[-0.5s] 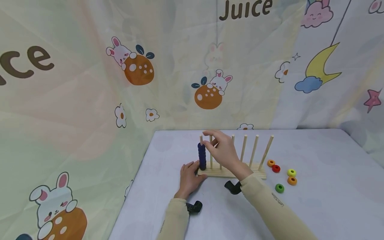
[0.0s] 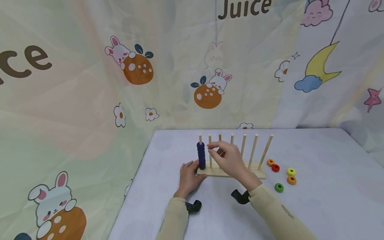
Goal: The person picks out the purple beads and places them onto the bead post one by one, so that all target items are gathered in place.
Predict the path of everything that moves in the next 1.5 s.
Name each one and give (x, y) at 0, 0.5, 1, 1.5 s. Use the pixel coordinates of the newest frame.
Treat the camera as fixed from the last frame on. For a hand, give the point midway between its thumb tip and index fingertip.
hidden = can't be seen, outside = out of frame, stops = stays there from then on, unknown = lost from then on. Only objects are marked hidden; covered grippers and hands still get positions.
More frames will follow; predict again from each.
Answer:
right hand: (210, 149) (223, 162) (234, 171) (257, 173)

